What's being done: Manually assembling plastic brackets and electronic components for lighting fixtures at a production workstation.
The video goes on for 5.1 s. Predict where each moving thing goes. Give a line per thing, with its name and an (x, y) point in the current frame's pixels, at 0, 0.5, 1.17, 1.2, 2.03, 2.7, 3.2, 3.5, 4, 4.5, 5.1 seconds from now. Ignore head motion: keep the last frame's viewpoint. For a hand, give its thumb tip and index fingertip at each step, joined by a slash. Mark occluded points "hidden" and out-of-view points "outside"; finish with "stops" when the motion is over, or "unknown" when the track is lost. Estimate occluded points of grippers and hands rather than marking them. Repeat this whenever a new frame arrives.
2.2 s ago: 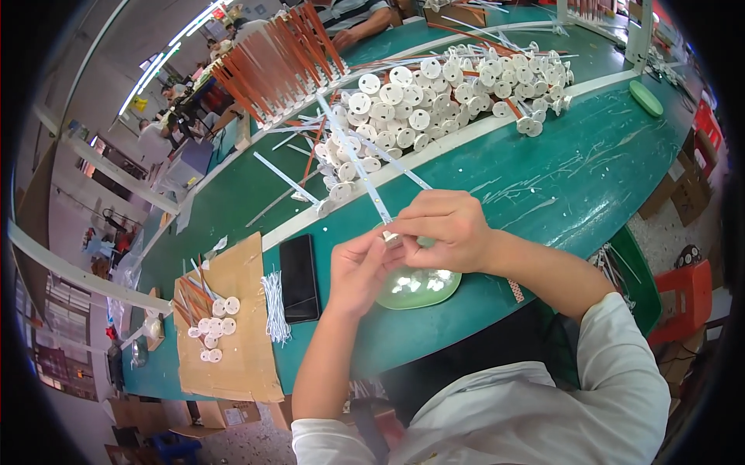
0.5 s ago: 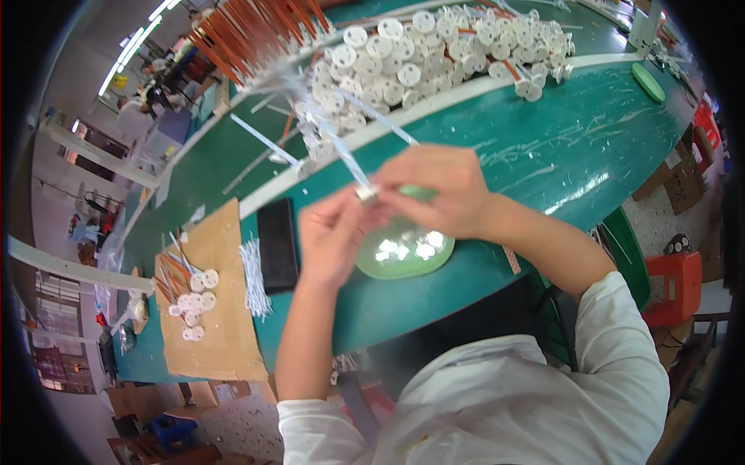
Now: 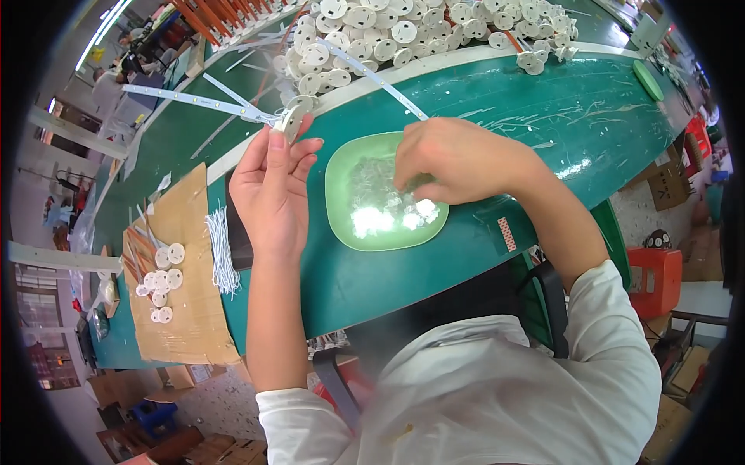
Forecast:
white LED strip with round base: (221, 107) (242, 104) (253, 122) (253, 127) (254, 190) (176, 137) (143, 233) hidden hidden hidden hidden
white LED strip with round base: (384, 85) (384, 85) (384, 85) (384, 85) (384, 85) (384, 85) (384, 85) (384, 85) (428, 12) (339, 64) (297, 77)
left hand: (273, 135)/(284, 115) (287, 136)/(299, 115) (318, 146)/(326, 115) (320, 149)/(327, 115) (335, 184)/(326, 142) (257, 131)/(266, 130) (144, 242)/(134, 258) (243, 141)/(241, 143) (350, 168)/(344, 152) (385, 201)/(395, 166) (354, 175)/(373, 157)
right hand: (418, 190)/(406, 180) (404, 177)/(400, 174) (388, 157)/(378, 152) (386, 154)/(377, 150) (377, 173)/(374, 162) (403, 123)/(397, 105) (435, 104)/(449, 96) (435, 127)/(438, 122) (439, 98)/(452, 106) (385, 137)/(376, 117) (378, 176)/(371, 166)

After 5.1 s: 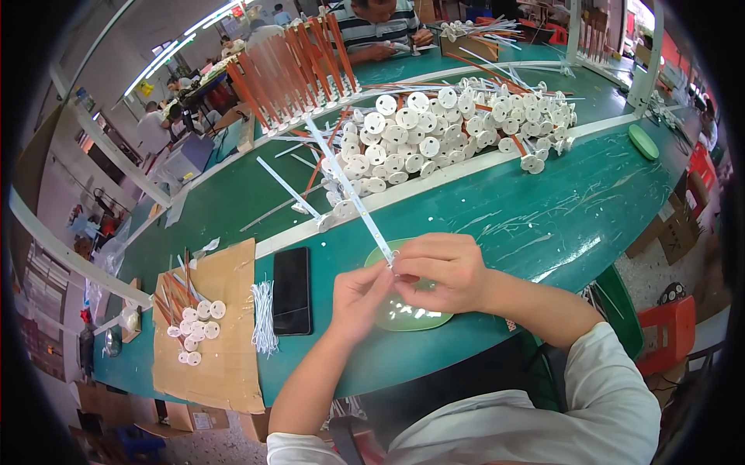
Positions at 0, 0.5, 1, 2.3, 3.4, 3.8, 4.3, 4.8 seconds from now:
white LED strip with round base: (355, 200) (354, 202) (351, 203) (311, 227) (315, 284) (320, 293) (303, 269) (146, 274)
left hand: (387, 271)/(402, 257) (381, 267)/(402, 265) (380, 268)/(388, 243) (370, 262)/(365, 227) (368, 302)/(354, 252) (383, 302)/(361, 253) (355, 279)/(347, 248) (182, 290)/(179, 297)
right hand: (405, 274)/(401, 267) (408, 269)/(399, 263) (408, 263)/(403, 252) (418, 280)/(413, 275) (399, 290)/(395, 286) (404, 285)/(402, 279) (397, 283)/(392, 264) (405, 275)/(403, 275)

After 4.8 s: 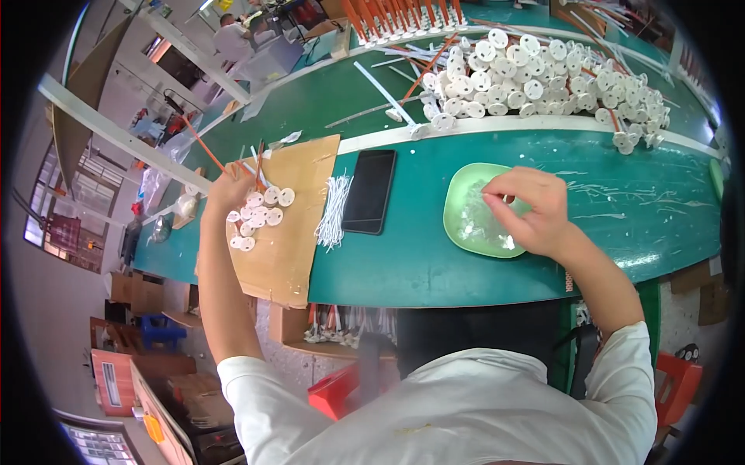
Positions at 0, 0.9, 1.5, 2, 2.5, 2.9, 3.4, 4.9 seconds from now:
white LED strip with round base: (214, 159) (261, 156) (261, 156) (273, 123) (252, 138) hidden hidden hidden
white LED strip with round base: (387, 95) (387, 81) (419, 125) (446, 97) (466, 90) (479, 74) (461, 78) (410, 106)
left hand: (251, 176)/(245, 183) (431, 149)/(437, 150) (462, 193)/(485, 183) (285, 121)/(278, 111) (242, 140)/(242, 137) (199, 164)/(203, 156) (217, 187)/(220, 182) (460, 171)/(464, 156)
right hand: (492, 195)/(491, 194) (450, 159)/(438, 146) (483, 194)/(474, 176) (497, 174)/(488, 161) (518, 163)/(506, 151) (528, 156)/(519, 141) (518, 160)/(509, 148) (486, 226)/(484, 224)

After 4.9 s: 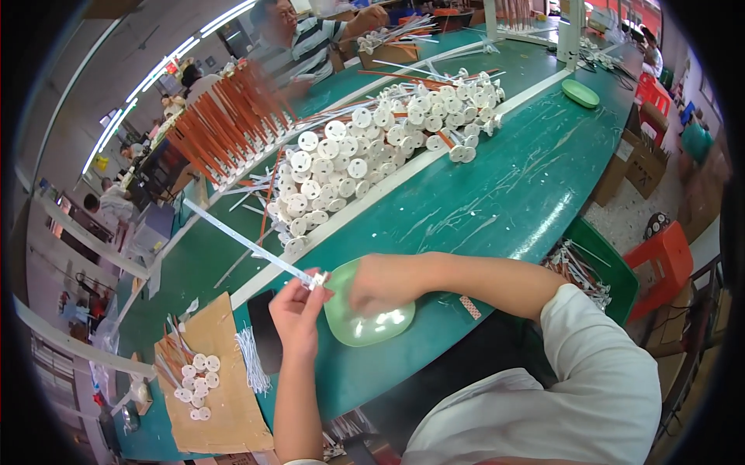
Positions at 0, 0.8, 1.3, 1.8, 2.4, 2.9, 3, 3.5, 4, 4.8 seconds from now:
white LED strip with round base: (256, 249) (260, 265) (245, 262) (225, 288) (271, 322) (268, 317) (263, 308) (250, 300) (259, 285) hidden
left hand: (320, 284)/(319, 267) (293, 287)/(304, 260) (272, 292)/(285, 262) (282, 297)/(276, 267) (307, 294)/(305, 268) (312, 288)/(317, 270) (316, 289)/(321, 271) (318, 282)/(319, 266) (329, 270)/(329, 254) (188, 410)/(187, 416)
right hand: (370, 311)/(369, 310) (334, 298)/(333, 292) (342, 299)/(341, 293) (342, 289)/(342, 287) (339, 286)/(338, 280) (351, 286)/(340, 284) (354, 287)/(342, 286) (344, 285)/(337, 283) (348, 272)/(342, 273) (350, 246)/(333, 228)

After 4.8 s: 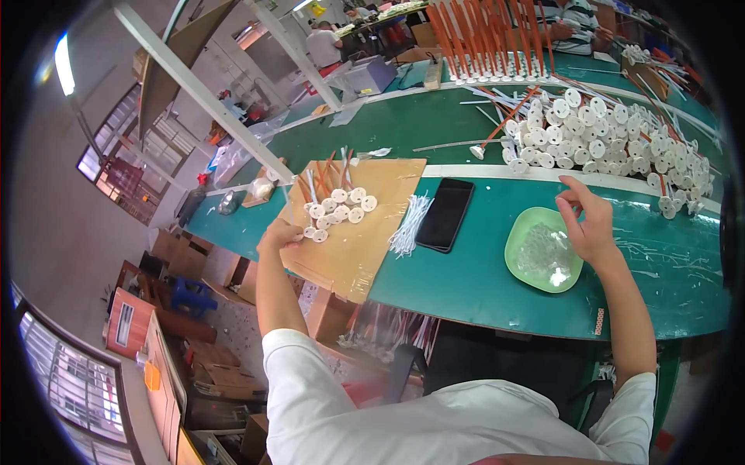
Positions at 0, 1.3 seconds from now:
orange-backed LED strip with round base: (505, 120) (478, 104)
left hand: (298, 231)/(291, 234) (502, 143)/(504, 140)

